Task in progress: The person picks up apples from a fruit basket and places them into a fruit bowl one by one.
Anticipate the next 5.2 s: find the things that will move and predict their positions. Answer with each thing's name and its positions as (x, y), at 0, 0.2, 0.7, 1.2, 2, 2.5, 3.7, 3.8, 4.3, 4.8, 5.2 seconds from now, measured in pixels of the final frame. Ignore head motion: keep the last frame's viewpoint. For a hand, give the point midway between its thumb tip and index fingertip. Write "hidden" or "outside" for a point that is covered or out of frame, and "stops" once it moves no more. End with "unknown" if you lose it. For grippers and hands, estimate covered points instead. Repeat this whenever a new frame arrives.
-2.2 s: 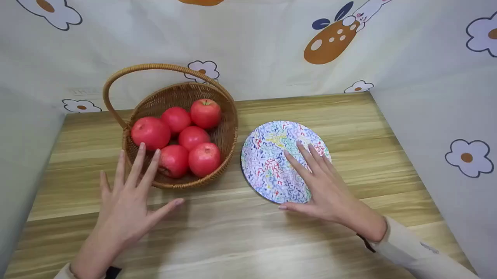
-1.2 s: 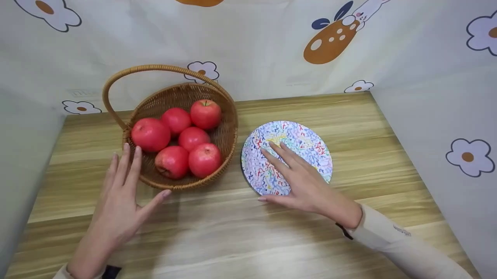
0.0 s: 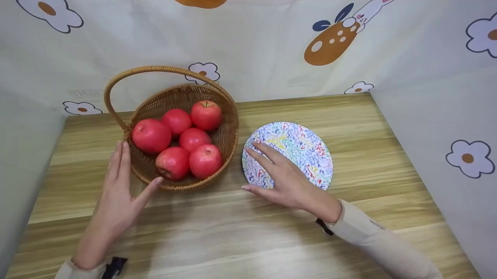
right hand: (242, 170) (240, 168) (234, 164) (227, 159) (216, 154) (211, 153) (199, 154) (198, 154) (197, 156) (195, 160) (195, 160)

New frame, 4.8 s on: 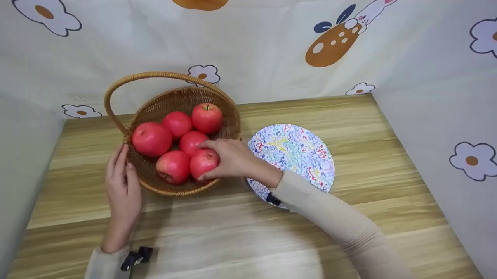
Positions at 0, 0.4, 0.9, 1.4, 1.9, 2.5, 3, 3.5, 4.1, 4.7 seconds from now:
red apple: (205, 165) (205, 164) (205, 163) (205, 160) (205, 158) (206, 156) (208, 155) (209, 154) (209, 153) (213, 153)
right hand: (196, 163) (195, 163) (195, 162) (196, 160) (195, 158) (196, 156) (197, 155) (199, 154) (200, 153) (204, 154)

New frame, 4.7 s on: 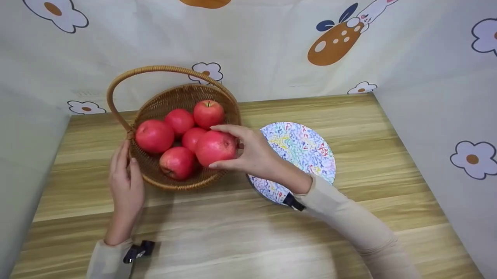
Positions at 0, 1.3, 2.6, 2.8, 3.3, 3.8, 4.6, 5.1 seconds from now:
red apple: (216, 149) (231, 150) (252, 156) (254, 157) (258, 159) (260, 160) (264, 162) (268, 164)
right hand: (207, 150) (224, 150) (245, 157) (247, 159) (250, 161) (254, 161) (258, 163) (261, 164)

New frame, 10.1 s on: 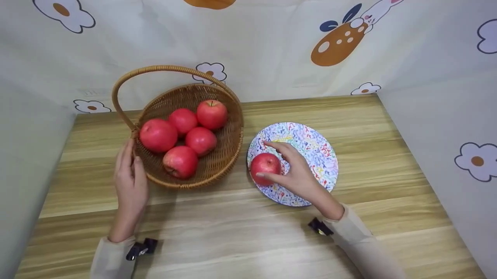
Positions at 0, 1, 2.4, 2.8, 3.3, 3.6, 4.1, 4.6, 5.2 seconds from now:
right hand: (258, 161) (239, 158) (216, 145) (202, 147) (194, 148) (189, 151) (183, 155) (176, 161) (173, 164)

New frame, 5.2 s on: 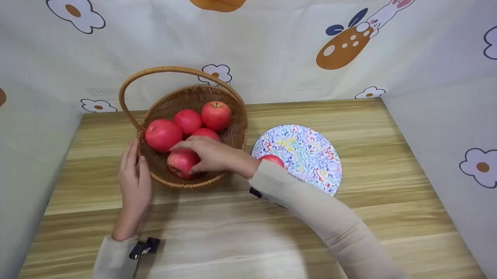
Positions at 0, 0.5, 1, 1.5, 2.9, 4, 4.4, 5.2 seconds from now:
red apple with yellowish top: (184, 163) (182, 163) (181, 163) (182, 163) (192, 166) (193, 159) (195, 156) (198, 155)
right hand: (177, 164) (175, 167) (171, 170) (171, 170) (180, 166) (184, 159) (185, 158) (189, 156)

